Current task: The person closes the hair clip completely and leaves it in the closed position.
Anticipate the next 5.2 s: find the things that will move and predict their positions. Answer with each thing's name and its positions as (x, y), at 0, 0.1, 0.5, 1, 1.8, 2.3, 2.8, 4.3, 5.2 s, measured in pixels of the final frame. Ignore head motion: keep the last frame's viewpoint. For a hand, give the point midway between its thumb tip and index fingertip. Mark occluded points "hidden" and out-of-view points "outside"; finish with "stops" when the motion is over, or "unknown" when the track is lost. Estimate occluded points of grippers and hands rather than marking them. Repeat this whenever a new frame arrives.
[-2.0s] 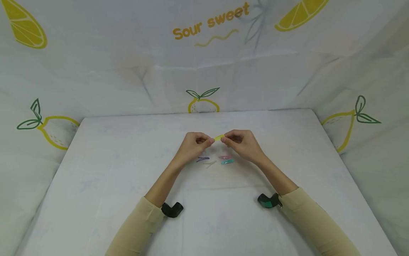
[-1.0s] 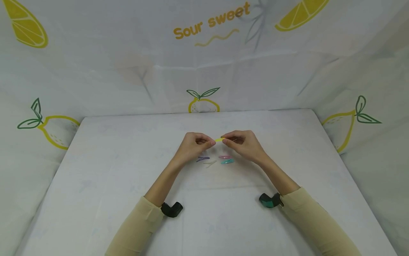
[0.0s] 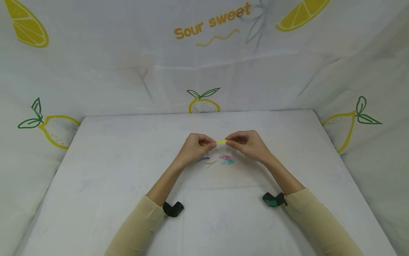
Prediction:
yellow hair clip: (221, 142) (221, 143) (222, 144) (223, 146) (224, 148) stops
right hand: (231, 143) (232, 143) (233, 144) (233, 147) (234, 149) (234, 149) (234, 150) (237, 157) (233, 155)

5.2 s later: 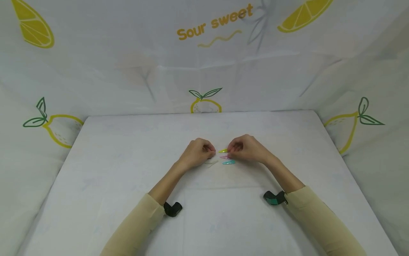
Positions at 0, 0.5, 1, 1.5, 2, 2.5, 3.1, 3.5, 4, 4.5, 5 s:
left hand: (219, 154) (215, 152) (207, 152) (202, 154) (196, 157) (193, 158) stops
right hand: (234, 155) (229, 153) (222, 151) (213, 151) (206, 153) (203, 155) (202, 157) stops

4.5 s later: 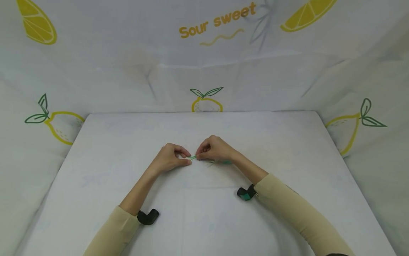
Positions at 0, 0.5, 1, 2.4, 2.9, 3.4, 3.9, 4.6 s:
light green hair clip: (192, 158) (193, 157) (193, 156) (199, 148) (199, 146) (200, 144) (203, 144) (207, 144)
left hand: (194, 160) (194, 160) (194, 159) (201, 150) (202, 148) (202, 147) (203, 146) (207, 146)
right hand: (201, 158) (201, 158) (201, 156) (208, 149) (208, 145) (210, 144) (213, 145) (217, 146)

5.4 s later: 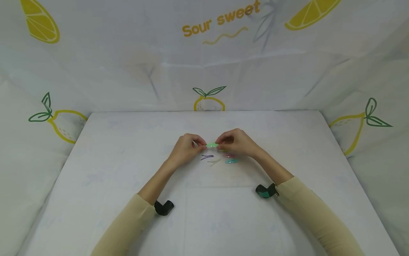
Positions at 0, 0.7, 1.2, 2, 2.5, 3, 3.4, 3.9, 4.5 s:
left hand: (210, 147) (211, 149) (211, 150) (211, 150) (211, 150) (210, 151) (209, 153) (208, 156) (208, 158)
right hand: (222, 148) (223, 150) (223, 150) (222, 149) (222, 150) (221, 149) (218, 149) (217, 153) (217, 157)

